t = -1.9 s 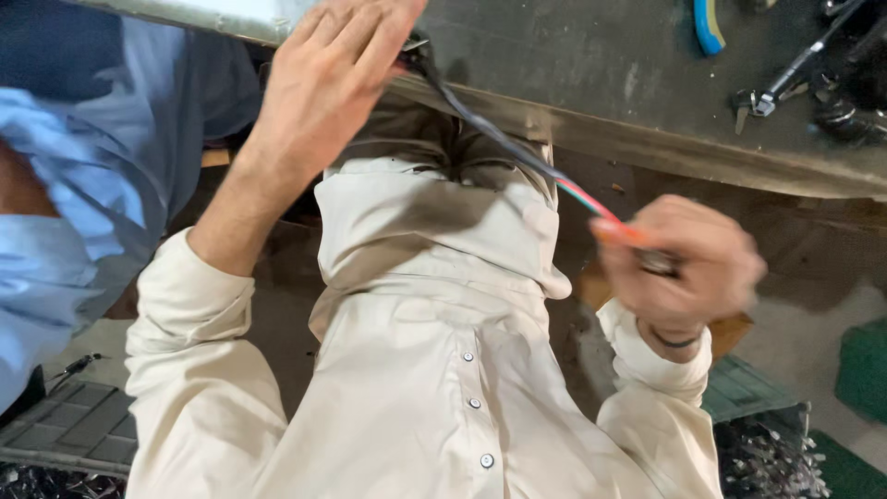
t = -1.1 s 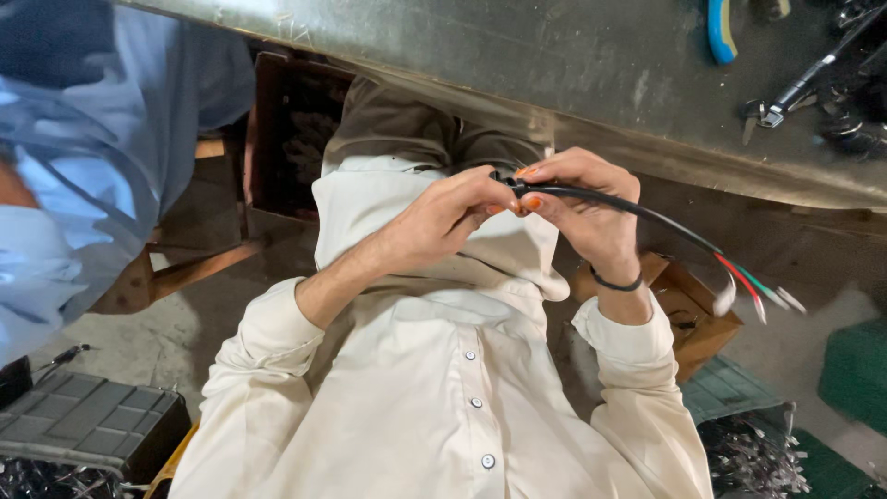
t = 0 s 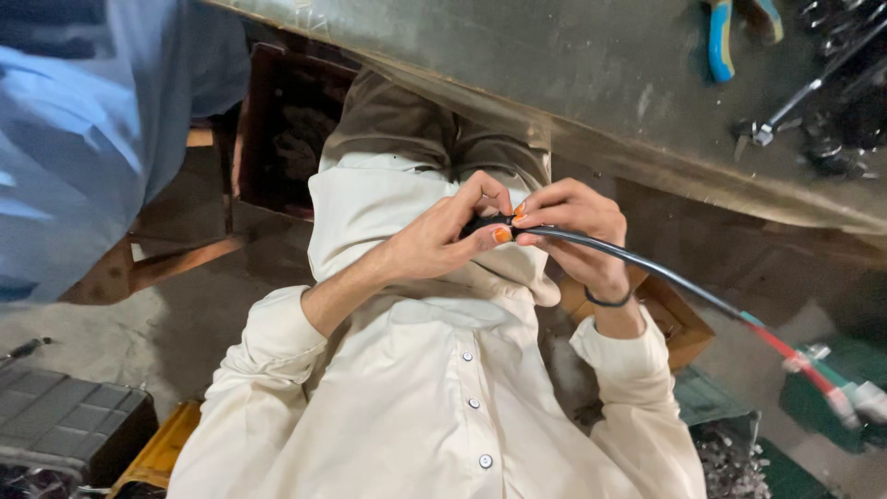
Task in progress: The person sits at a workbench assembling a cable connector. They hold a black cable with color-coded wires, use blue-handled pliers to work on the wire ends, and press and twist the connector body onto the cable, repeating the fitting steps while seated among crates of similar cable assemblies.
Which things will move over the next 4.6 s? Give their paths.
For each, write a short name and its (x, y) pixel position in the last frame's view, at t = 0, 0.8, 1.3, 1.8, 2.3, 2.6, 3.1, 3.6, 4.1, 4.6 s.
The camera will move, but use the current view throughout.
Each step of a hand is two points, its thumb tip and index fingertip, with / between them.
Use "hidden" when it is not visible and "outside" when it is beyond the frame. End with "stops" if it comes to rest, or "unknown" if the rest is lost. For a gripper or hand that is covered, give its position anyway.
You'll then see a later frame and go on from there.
blue-handled pliers: (729, 14) (729, 14) (729, 14) (700, 68) (481, 194) (498, 184) (493, 201) stops
black key switch with wired cable: (596, 244) (606, 168) (551, 179) (494, 83) (491, 129) (497, 146) (495, 132) (502, 140) stops
left hand: (502, 235)/(499, 209) (504, 172)/(521, 157) (490, 206)/(516, 157) (455, 156)/(443, 110) (446, 169)/(440, 147) (458, 191)/(448, 165) (461, 179)/(450, 148) stops
right hand: (513, 238)/(517, 215) (526, 187)/(520, 174) (516, 195)/(512, 186) (687, 66)/(706, 66) (476, 240)/(479, 199) (497, 180)/(492, 163) (479, 214)/(488, 188) stops

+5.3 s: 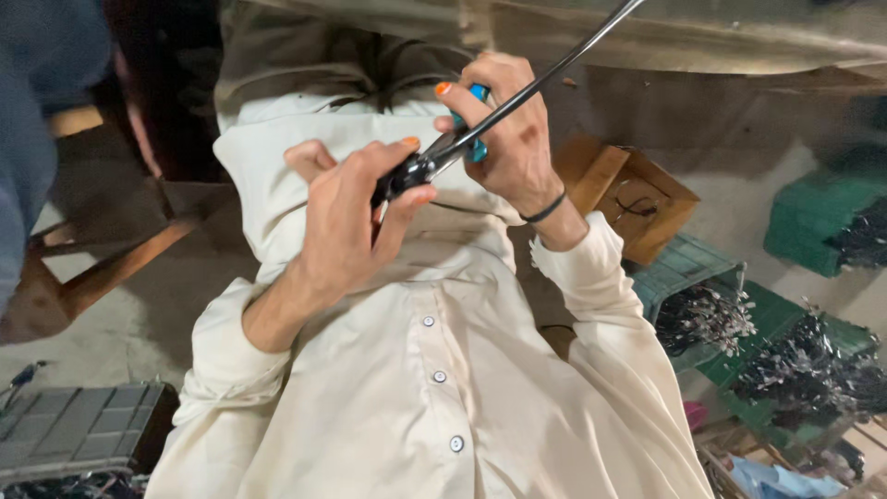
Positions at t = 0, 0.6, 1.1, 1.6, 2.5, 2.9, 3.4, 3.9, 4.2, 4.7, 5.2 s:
blue-handled pliers: (468, 128) (444, 136) outside outside stops
black key switch with wired cable: (506, 108) (422, 43) hidden hidden hidden hidden hidden hidden hidden hidden hidden
black key switch with wired cable: hidden hidden hidden hidden outside outside (547, 71) (557, 86) (519, 172) (506, 27) (521, 71)
left hand: (431, 191)/(407, 148) (396, 118)/(369, 85) unknown
right hand: (439, 117)/(446, 94) (444, 152)/(439, 114) outside outside (392, 149)/(418, 141) (486, 145)/(499, 131) (449, 62)/(456, 36) (440, 125)/(437, 100) (439, 166)/(425, 137) (460, 87)/(440, 64) (468, 83)/(457, 66)

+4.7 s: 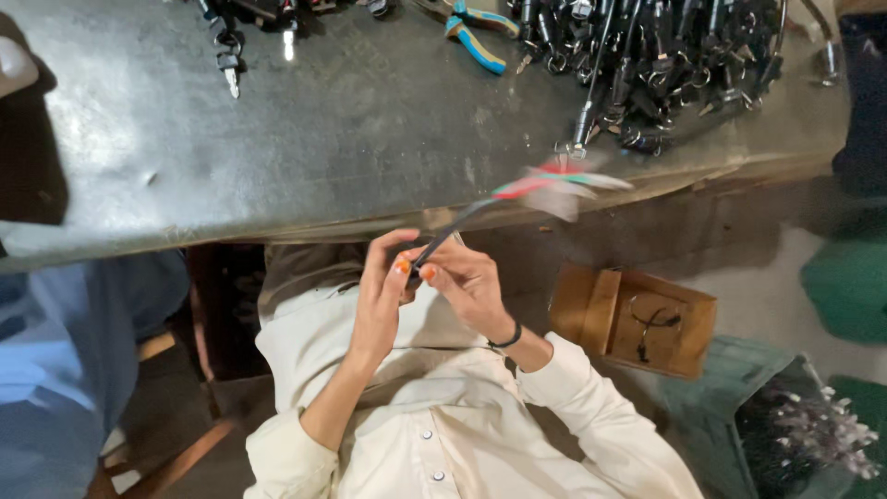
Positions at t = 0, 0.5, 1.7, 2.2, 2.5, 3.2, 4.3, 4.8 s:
blue-handled pliers: (457, 19) (457, 19) (392, 281) (408, 282) (408, 294) (419, 299) (432, 289) (488, 124)
black key switch with wired cable: (450, 229) (469, 250) (386, 228) (401, 253) (398, 232) (412, 239) (398, 240) hidden
left hand: (402, 263)/(411, 239) (413, 278)/(412, 236) (352, 283)/(339, 263) (372, 298)/(347, 280) (371, 288)/(345, 269) (391, 297)/(363, 274) (386, 299)/(355, 284) unknown
right hand: (429, 271)/(413, 260) (436, 266)/(428, 257) (425, 312)/(406, 279) (411, 295)/(396, 270) (411, 304)/(405, 278) (414, 307)/(412, 287) (432, 297)/(425, 272) (471, 146)/(488, 100)

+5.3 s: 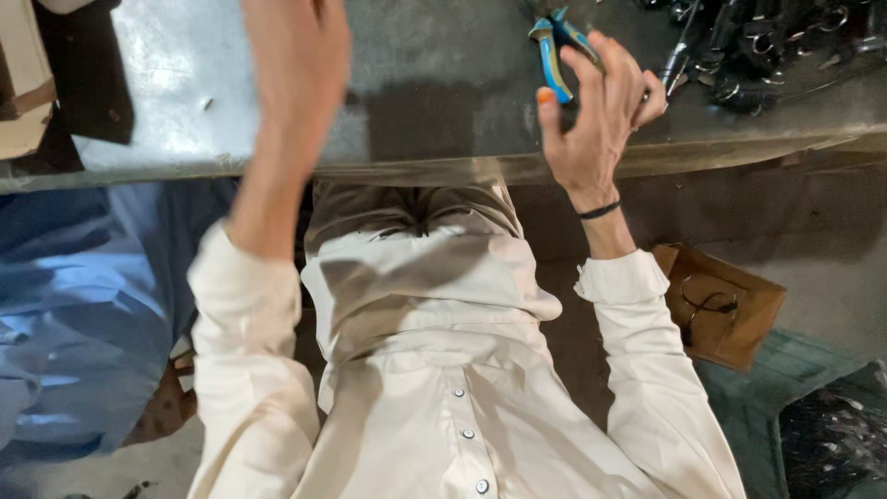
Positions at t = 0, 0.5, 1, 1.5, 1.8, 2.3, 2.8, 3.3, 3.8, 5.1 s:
black key switch with wired cable: hidden (374, 154) (417, 160) (550, 230) (540, 226) (528, 235) (547, 271) (522, 232) (546, 282) (455, 181)
left hand: outside (372, 173)/(395, 177) (463, 210)/(499, 188) (469, 257)/(468, 223) (482, 311)/(459, 263) (480, 293)/(456, 248) (459, 273)/(455, 239) (453, 281)/(469, 272) (453, 283)/(442, 260) (434, 230)/(415, 190)
right hand: (549, 94)/(566, 61) (423, 290)/(423, 300) (493, 264)/(513, 276) (763, 181)/(773, 155) (502, 244)/(500, 250) (496, 244)/(490, 243) (476, 268)/(477, 254) (492, 260)/(491, 245) (483, 285)/(472, 269) unknown

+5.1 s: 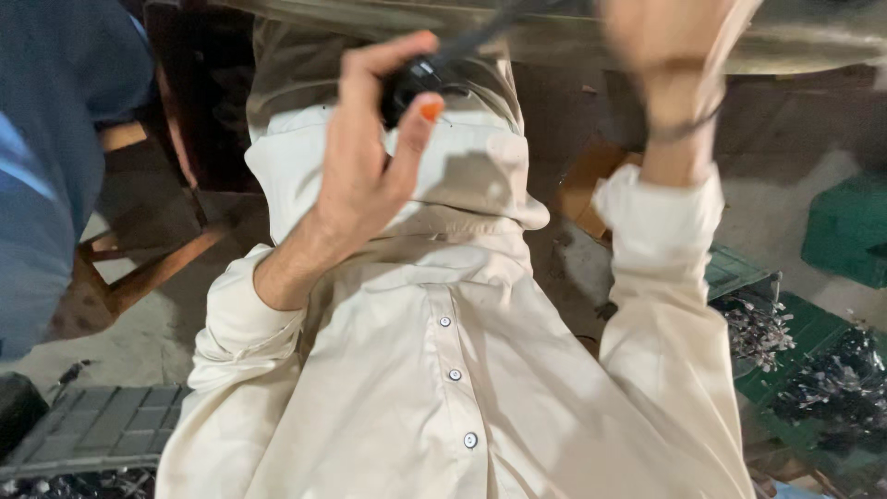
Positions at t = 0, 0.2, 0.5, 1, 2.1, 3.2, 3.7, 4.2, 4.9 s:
blue-handled pliers: hidden hidden (439, 142) (460, 118) (459, 118) outside outside stops
black key switch with wired cable: (471, 39) (387, 4) (409, 32) (499, 62) (526, 98) hidden hidden hidden hidden
left hand: (433, 111)/(412, 45) (392, 69)/(349, 20) (384, 90)/(355, 59) (414, 139)/(398, 104) (439, 175)/(417, 133) unknown

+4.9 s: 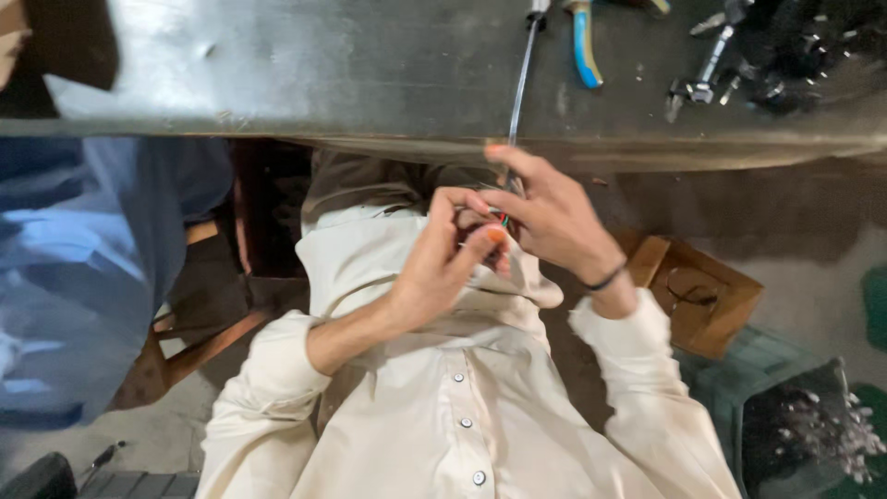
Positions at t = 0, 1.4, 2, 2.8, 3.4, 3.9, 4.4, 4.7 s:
black key switch with wired cable: (514, 128) (413, 183) (555, 242) (564, 274) (564, 301) (547, 226) (588, 233) (525, 192)
left hand: (488, 230)/(483, 204) (448, 219)/(458, 214) (471, 228)/(458, 194) (456, 267)/(449, 239) (454, 282)/(449, 262) (477, 256)/(468, 228) (482, 267)/(514, 236) (465, 234)/(475, 187)
right hand: (516, 202)/(506, 183) (489, 298)/(513, 307) (497, 271)/(512, 238) (493, 269)/(484, 253) (484, 293)/(470, 278) (495, 257)/(485, 235) (503, 258)/(494, 248) (484, 221)/(480, 211)

